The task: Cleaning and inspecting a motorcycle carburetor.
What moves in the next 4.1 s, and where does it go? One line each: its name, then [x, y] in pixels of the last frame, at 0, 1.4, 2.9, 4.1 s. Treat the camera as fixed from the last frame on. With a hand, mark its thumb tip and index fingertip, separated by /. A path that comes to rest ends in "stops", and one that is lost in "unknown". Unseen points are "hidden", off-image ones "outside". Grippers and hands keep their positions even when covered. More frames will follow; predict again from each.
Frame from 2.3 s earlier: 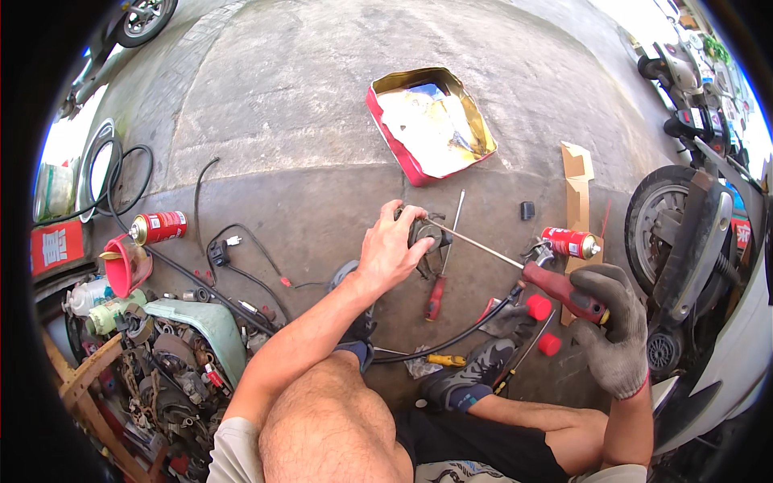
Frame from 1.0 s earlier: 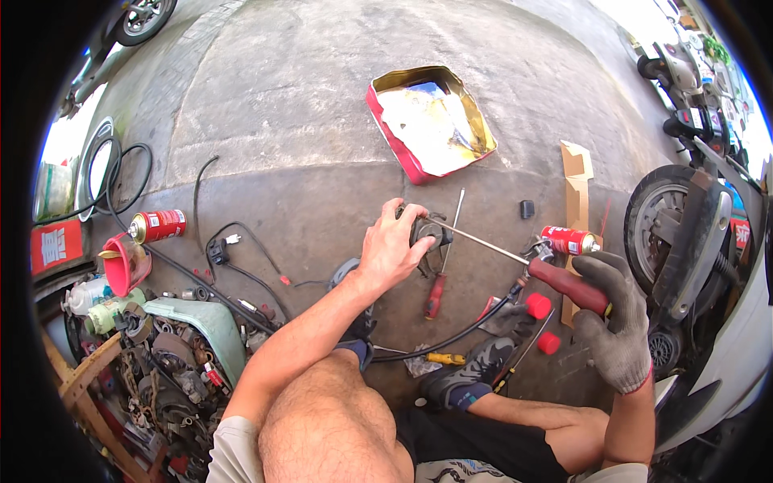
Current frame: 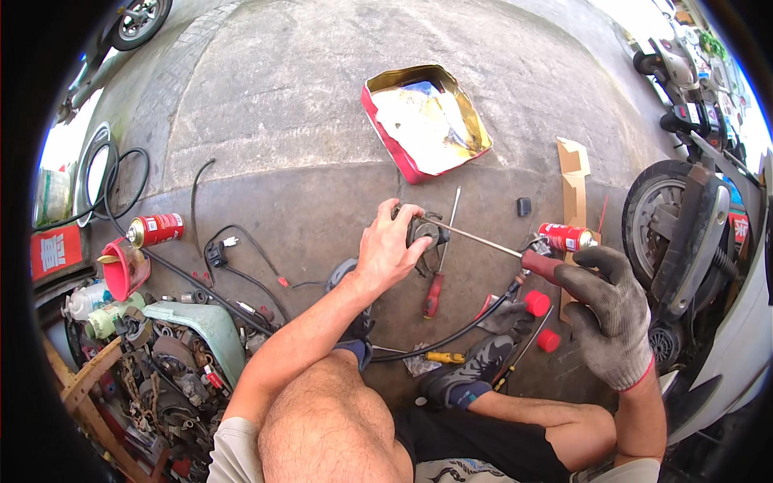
metal carburetor: [423, 232] [418, 233] [392, 246] [405, 251]
red screwdriver with yellow end cap: [515, 252] [511, 256] [473, 257] [574, 261]
left hand: [423, 242]/[416, 211] [419, 242]/[412, 212] [391, 270]/[383, 209] [403, 286]/[394, 215]
right hand: [575, 303]/[574, 266] [562, 296]/[571, 268] [469, 239]/[461, 238] [563, 215]/[543, 180]

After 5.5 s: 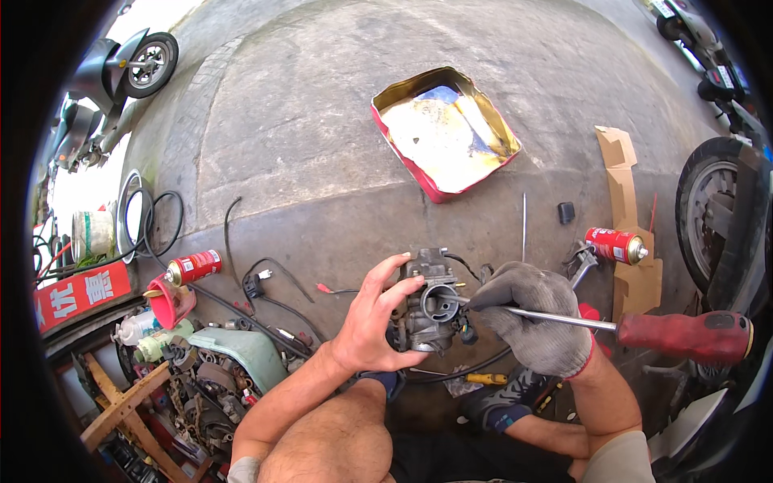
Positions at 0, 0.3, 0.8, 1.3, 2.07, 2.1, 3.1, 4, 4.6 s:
metal carburetor: [431, 303] [432, 306] [432, 306] [435, 309] [437, 305] [436, 305] [441, 309] [403, 269] [404, 262]
red screwdriver with yellow end cap: [592, 324] [587, 322] [587, 322] [600, 329] [615, 322] [615, 321] [589, 318] [511, 279] [462, 249]
left hand: [423, 342]/[421, 277] [425, 347]/[425, 281] [427, 349]/[423, 285] [426, 352]/[423, 288] [428, 348]/[426, 286] [428, 349]/[426, 286] [432, 350]/[431, 290] [411, 280]/[386, 249] [411, 265]/[383, 242]
right hand: [480, 318]/[479, 304] [473, 316]/[473, 306] [472, 316]/[473, 307] [475, 326]/[479, 311] [487, 317]/[489, 306] [489, 316]/[491, 305] [479, 325]/[480, 315] [484, 312]/[484, 322] [493, 307]/[499, 305]

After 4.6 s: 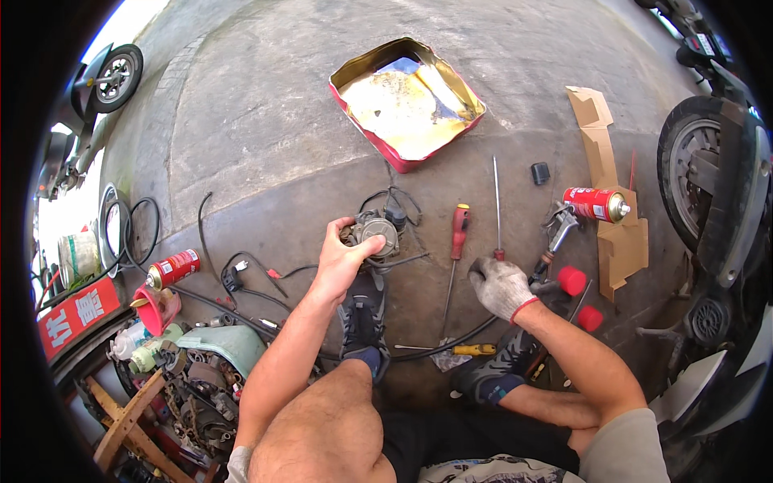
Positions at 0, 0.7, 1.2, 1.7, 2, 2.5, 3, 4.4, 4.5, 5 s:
red-handled flat screwdriver: [499, 235] [489, 235] [412, 242] [395, 233] [402, 233] stops
right hand: [474, 275]/[480, 273] [482, 241]/[480, 232] [403, 246]/[412, 237] [394, 242]/[401, 232] stops

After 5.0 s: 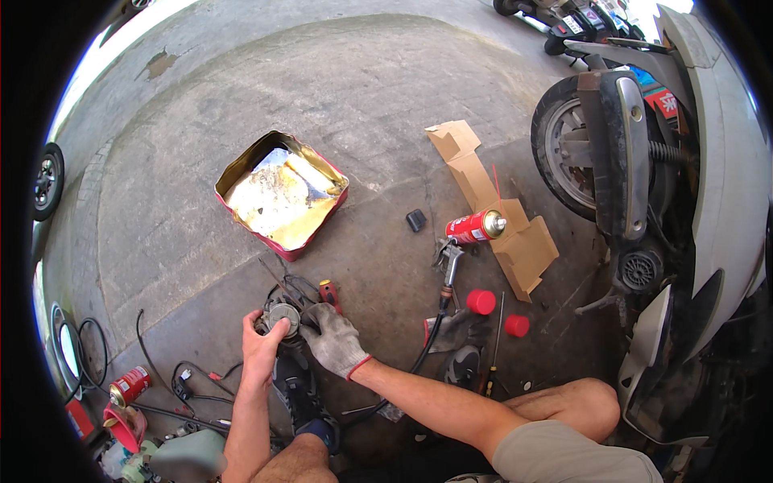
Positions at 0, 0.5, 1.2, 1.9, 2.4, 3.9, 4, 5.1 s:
red-handled flat screwdriver: [309, 315] [311, 315] [311, 319] [336, 313] [366, 326] [338, 340] [338, 340] [330, 343]
right hand: [305, 327]/[308, 312] [307, 327]/[310, 313] [306, 327]/[310, 311] [319, 316]/[322, 307] [350, 325]/[347, 322] [334, 319]/[332, 322] [334, 319]/[333, 323] [318, 326]/[312, 328]

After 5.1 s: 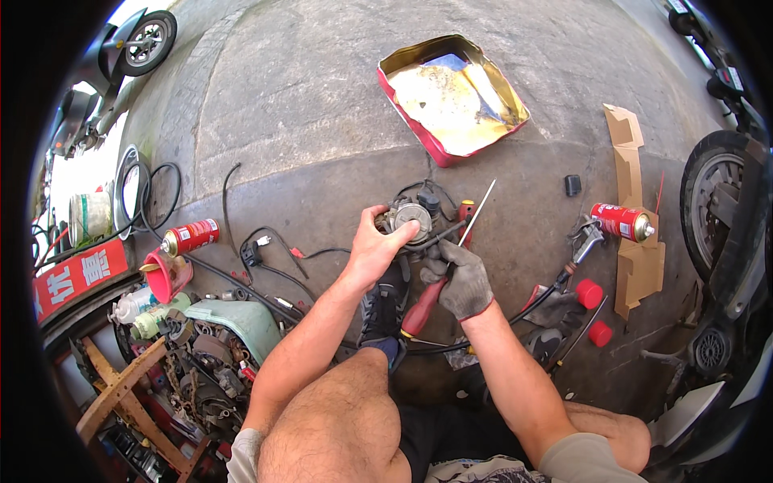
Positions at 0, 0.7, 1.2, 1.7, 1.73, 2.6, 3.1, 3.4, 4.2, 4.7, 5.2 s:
red-handled flat screwdriver: [447, 266] [455, 262] [455, 257] [457, 260] [457, 260] [459, 261] [458, 255] [458, 251] [457, 252] [468, 260] [493, 252]
left hand: [414, 224]/[383, 208] [418, 231]/[386, 208] [420, 230]/[386, 209] [422, 233]/[387, 209] [422, 234]/[387, 209] [424, 235]/[388, 210] [421, 234]/[385, 204] [422, 241]/[387, 204] [424, 251]/[389, 197] stops
right hand: [443, 243]/[436, 243] [447, 236]/[443, 229] [444, 245]/[441, 234] [444, 244]/[442, 236] [443, 243]/[442, 236] [444, 244]/[443, 244] [437, 244]/[440, 242] [434, 244]/[438, 238] [435, 250]/[436, 245] [455, 248]/[450, 244] [473, 243]/[472, 236]

